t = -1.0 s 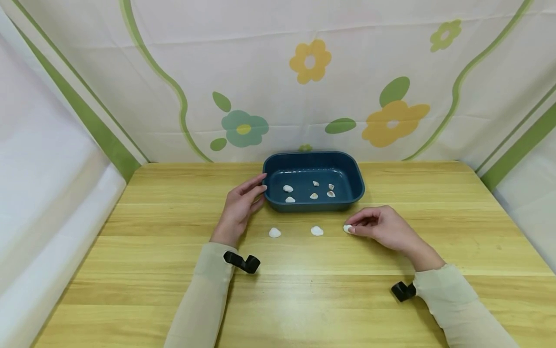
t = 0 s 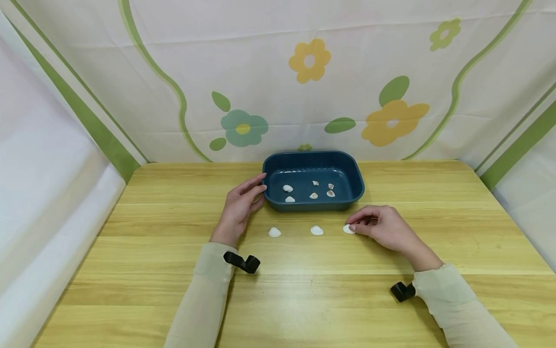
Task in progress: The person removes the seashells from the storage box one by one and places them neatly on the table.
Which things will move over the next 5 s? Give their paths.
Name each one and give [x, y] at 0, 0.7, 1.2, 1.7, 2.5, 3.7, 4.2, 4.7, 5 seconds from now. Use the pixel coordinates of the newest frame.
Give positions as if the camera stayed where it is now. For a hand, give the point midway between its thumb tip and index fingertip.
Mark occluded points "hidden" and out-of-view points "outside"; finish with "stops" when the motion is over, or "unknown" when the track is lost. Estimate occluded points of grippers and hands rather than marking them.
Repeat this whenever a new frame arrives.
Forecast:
tiny gray-brown seashell: [330, 186] [330, 186] [330, 186] [330, 186] [330, 186] [319, 186] [318, 186] [315, 183] [313, 177]
right hand: [351, 227] [358, 219] [365, 212] [336, 185] [324, 178] [320, 186] [319, 186] [318, 183] [315, 177]

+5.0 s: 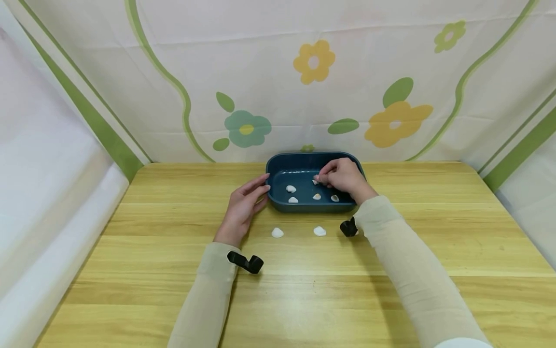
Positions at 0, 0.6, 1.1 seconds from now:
tiny gray-brown seashell: [316, 178] [316, 164] [326, 155]
right hand: [318, 178] [317, 164] [326, 155]

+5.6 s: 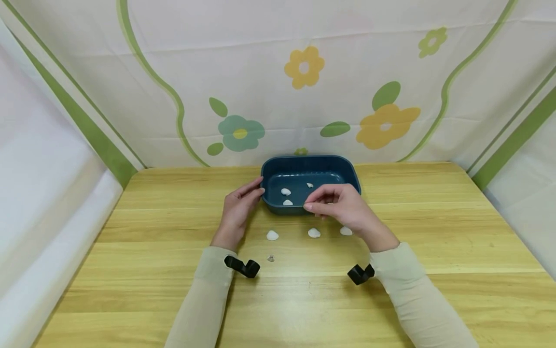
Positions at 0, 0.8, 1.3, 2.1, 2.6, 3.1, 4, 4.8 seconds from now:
right hand: [307, 207] [318, 198] [311, 180] [304, 174] [309, 180] [310, 185] stops

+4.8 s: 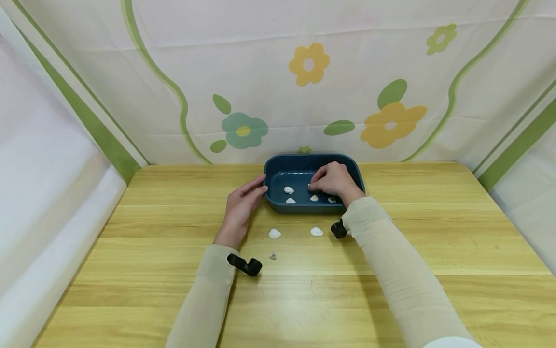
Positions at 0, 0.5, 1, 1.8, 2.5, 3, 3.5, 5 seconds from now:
small cream and brown seashell: [310, 186] [309, 184] [306, 169] [308, 163] [315, 173] [317, 210] [318, 241] [318, 253]
right hand: [310, 186] [310, 183] [307, 168] [308, 162] [315, 174] [319, 213] [320, 244] [318, 257]

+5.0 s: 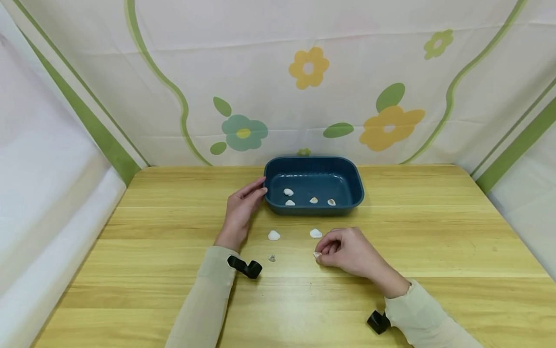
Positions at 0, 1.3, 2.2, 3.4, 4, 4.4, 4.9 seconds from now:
right hand: [317, 259] [318, 261] [331, 233] [317, 204] [288, 182] [286, 184] [286, 189]

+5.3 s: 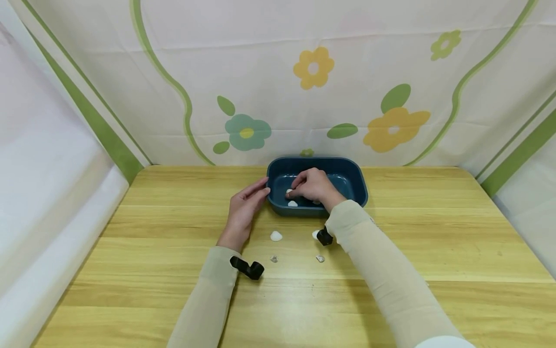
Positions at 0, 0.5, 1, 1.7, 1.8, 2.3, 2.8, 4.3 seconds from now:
white oval seashell: [289, 193] [289, 193] [290, 193] [291, 192] [291, 192] [291, 191] [291, 191] [301, 170]
right hand: [288, 192] [289, 194] [289, 194] [291, 194] [291, 194] [291, 193] [290, 192] [301, 172]

